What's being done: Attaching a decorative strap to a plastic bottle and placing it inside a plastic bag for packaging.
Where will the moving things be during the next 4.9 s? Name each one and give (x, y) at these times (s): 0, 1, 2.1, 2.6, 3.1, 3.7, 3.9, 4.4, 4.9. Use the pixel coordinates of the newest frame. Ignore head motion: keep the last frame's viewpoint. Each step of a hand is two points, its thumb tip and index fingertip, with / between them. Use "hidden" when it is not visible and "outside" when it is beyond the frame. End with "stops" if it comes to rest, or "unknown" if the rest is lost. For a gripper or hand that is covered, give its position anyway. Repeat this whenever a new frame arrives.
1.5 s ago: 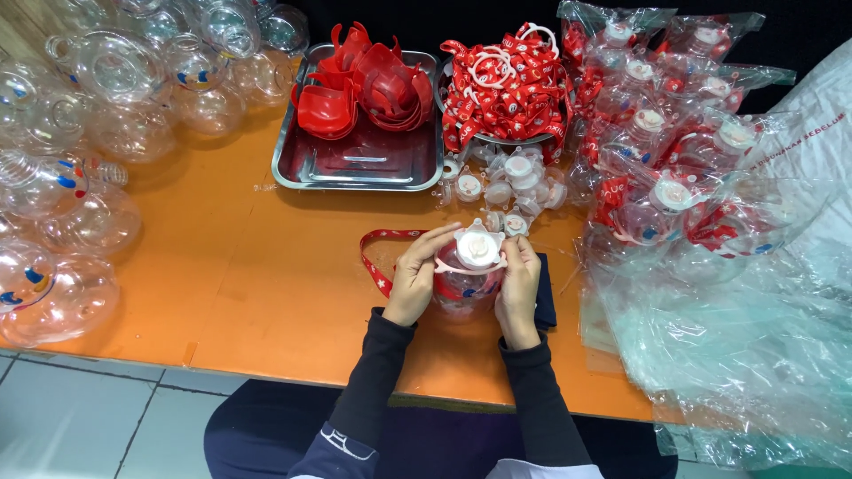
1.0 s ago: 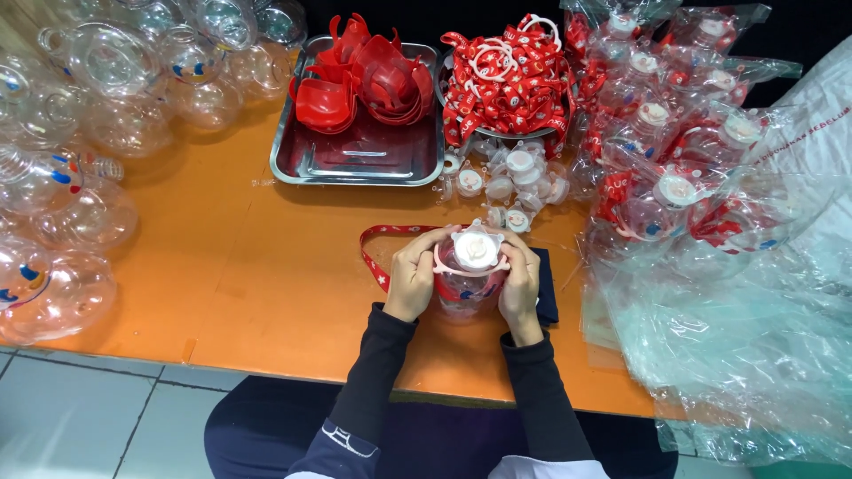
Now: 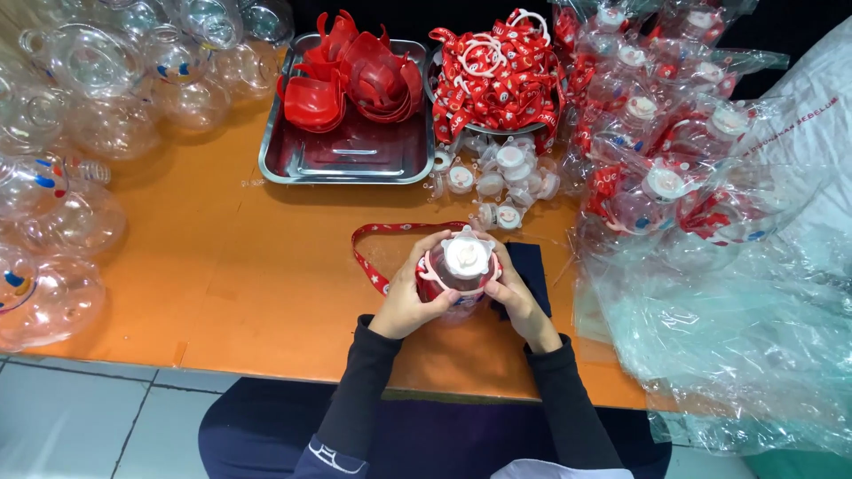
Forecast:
left hand: (464, 294)/(451, 226) (462, 293)/(452, 231) (453, 300)/(449, 228) (474, 278)/(451, 235) (459, 305)/(446, 229) stops
right hand: (483, 282)/(472, 231) (454, 309)/(483, 268) (467, 301)/(486, 292) (463, 299)/(486, 291) (471, 298)/(489, 293) (467, 296)/(493, 286) (466, 298)/(495, 288) (464, 297)/(488, 236) (462, 298)/(498, 234)

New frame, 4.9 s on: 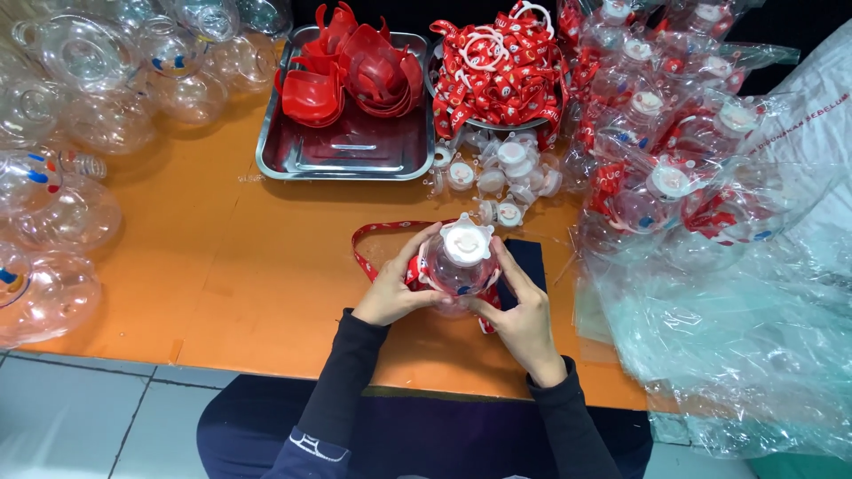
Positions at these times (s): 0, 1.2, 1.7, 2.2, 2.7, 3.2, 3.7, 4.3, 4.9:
clear snowman bottle with white crown cap: (461, 266) (460, 268) (460, 266) (462, 265) (464, 271) (454, 275) (448, 273) (442, 301) (431, 278)
red printed strap with white ring: (369, 242) (375, 246) (494, 296) (519, 292) (513, 302) (498, 315) (489, 319) (482, 317) (477, 309)
left hand: (459, 302)/(444, 221) (472, 317)/(449, 235) (461, 302)/(441, 246) (457, 301)/(441, 244) (469, 315)/(449, 241) (475, 316)/(438, 225) (473, 315)/(431, 232) (456, 345)/(441, 252) (460, 306)/(410, 236)
right hand: (458, 300)/(496, 234) (461, 303)/(492, 251) (496, 288)/(491, 272) (546, 289)/(530, 279) (516, 273)/(502, 247) (482, 290)/(489, 240) (482, 286)/(481, 273) (454, 363)/(454, 257) (454, 320)/(483, 275)

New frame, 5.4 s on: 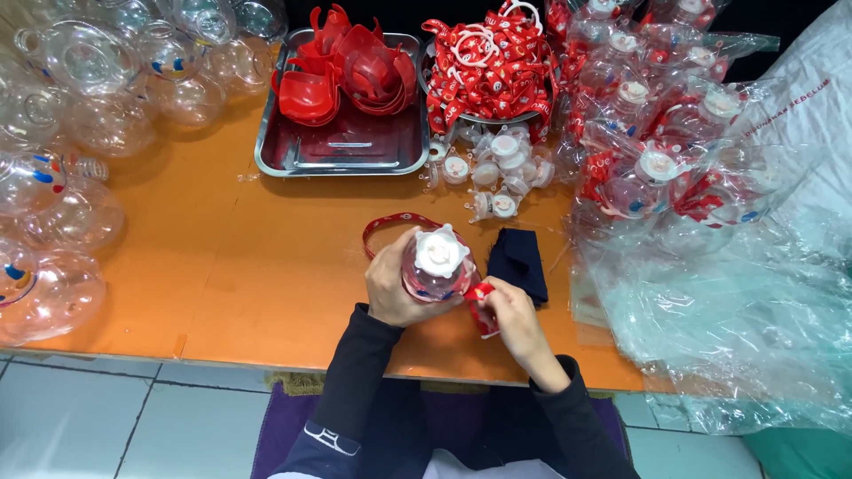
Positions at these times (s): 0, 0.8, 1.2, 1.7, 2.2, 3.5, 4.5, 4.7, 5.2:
clear snowman bottle with white crown cap: (438, 267) (436, 258) (440, 261) (445, 263) (450, 261) (458, 261) (471, 259) (478, 255) (487, 257)
red printed strap with white ring: (481, 303) (486, 290) (488, 295) (476, 306) (486, 299) (411, 271) (416, 265) (419, 257) (409, 253)
left hand: (466, 297)/(418, 230) (465, 289)/(416, 221) (467, 303)/(417, 223) (472, 304)/(419, 224) (471, 297)/(425, 225) (409, 250)/(402, 284) (434, 243)/(423, 276) (433, 245)/(421, 267) (413, 248)/(400, 265)
right hand: (479, 299)/(478, 314) (502, 293)/(509, 301) (507, 265)/(493, 281) (481, 264)/(474, 284) (502, 264)/(501, 272) (440, 296)/(469, 217) (454, 298)/(477, 217) (473, 292)/(495, 209) (479, 296)/(502, 223)

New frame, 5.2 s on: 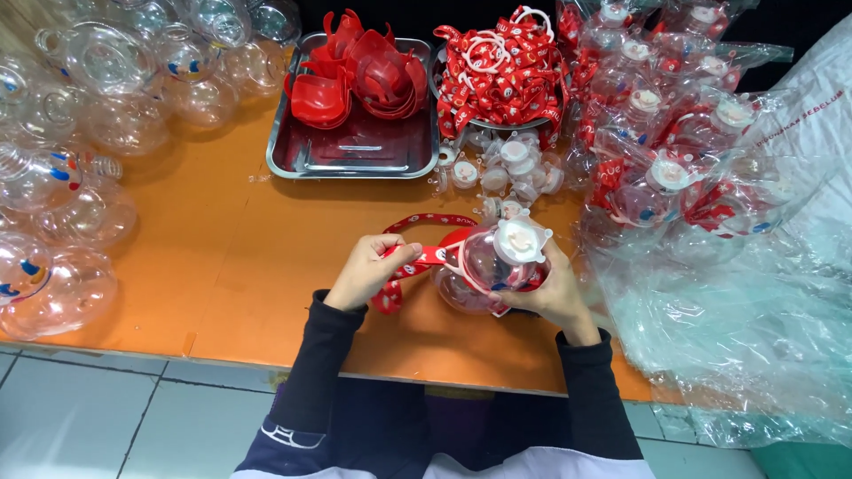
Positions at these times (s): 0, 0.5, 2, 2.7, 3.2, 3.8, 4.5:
clear snowman bottle with white crown cap: (493, 262) (515, 237) (495, 264) (491, 266) (490, 267) (487, 267) (475, 269)
red printed strap with white ring: (415, 257) (408, 226) (432, 231) (429, 257) (426, 265) (425, 238) (427, 237)
left hand: (419, 251)/(406, 269) (364, 197)/(350, 213) (436, 260)/(450, 220) (472, 251)/(460, 274) (448, 280)/(434, 279) (479, 296)/(459, 233) (489, 317)/(456, 236)
right hand: (484, 300)/(509, 228) (506, 263)/(545, 208) (483, 293)/(511, 226) (476, 298)/(508, 224) (475, 297)/(503, 226) (475, 312)/(507, 215) (502, 301)/(522, 249)

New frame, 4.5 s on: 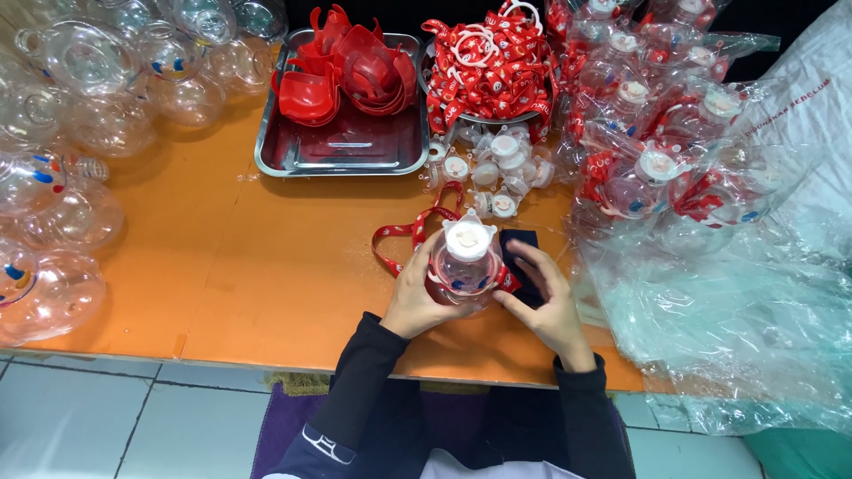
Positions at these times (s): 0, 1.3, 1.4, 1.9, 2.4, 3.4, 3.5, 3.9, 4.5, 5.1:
clear snowman bottle with white crown cap: (465, 263) (474, 266) (476, 267) (476, 267) (472, 269) (406, 243) stops
red printed strap with white ring: (415, 233) (514, 301) (513, 303) (516, 312) (510, 306) (460, 268) stops
left hand: (480, 311)/(445, 230) (495, 312)/(455, 232) (498, 313)/(456, 234) (493, 313)/(460, 236) (489, 312)/(460, 244) (431, 279)/(395, 213) (428, 278)/(379, 202) (489, 305)/(485, 273) (589, 321)/(583, 306) (586, 305)/(582, 301)
right hand: (492, 294)/(511, 242) (511, 269)/(501, 289) (513, 270)/(513, 290) (521, 290)/(540, 303) (519, 261)/(490, 248) (570, 285)/(573, 286) (573, 286)/(575, 288) (566, 284)/(573, 277) (595, 270)/(600, 248) (574, 254)/(654, 229)

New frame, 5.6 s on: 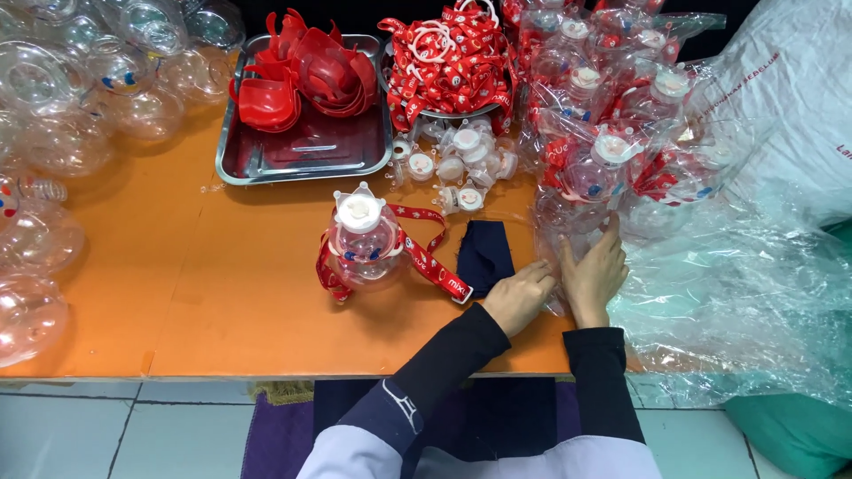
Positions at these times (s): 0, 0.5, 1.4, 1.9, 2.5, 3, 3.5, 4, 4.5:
clear snowman bottle with white crown cap: (363, 242) (363, 242) (363, 242) (363, 242) (363, 242) (345, 220) (300, 197) stops
red printed strap with white ring: (423, 259) (423, 259) (423, 259) (423, 259) (423, 259) (403, 241) (365, 216) stops
clear plastic bag: (612, 283) (566, 273) (493, 268) (444, 267) (450, 277) (454, 288) (445, 277) (428, 282) (414, 285)
left hand: (553, 284)/(550, 282) (514, 275)/(513, 275) (384, 236)/(383, 233) (344, 249)/(344, 241) (357, 288)/(308, 213) (372, 269)/(324, 199) (337, 253)/(238, 181) (417, 325)/(400, 281) (436, 318)/(427, 290)
right hand: (563, 239)/(616, 216) (566, 239)/(615, 218) (555, 233)/(617, 214) (553, 253)/(538, 252) (534, 258)/(526, 273) (550, 262)/(544, 279) (539, 265)/(530, 282) (513, 277)/(507, 267) (502, 294)/(494, 282)

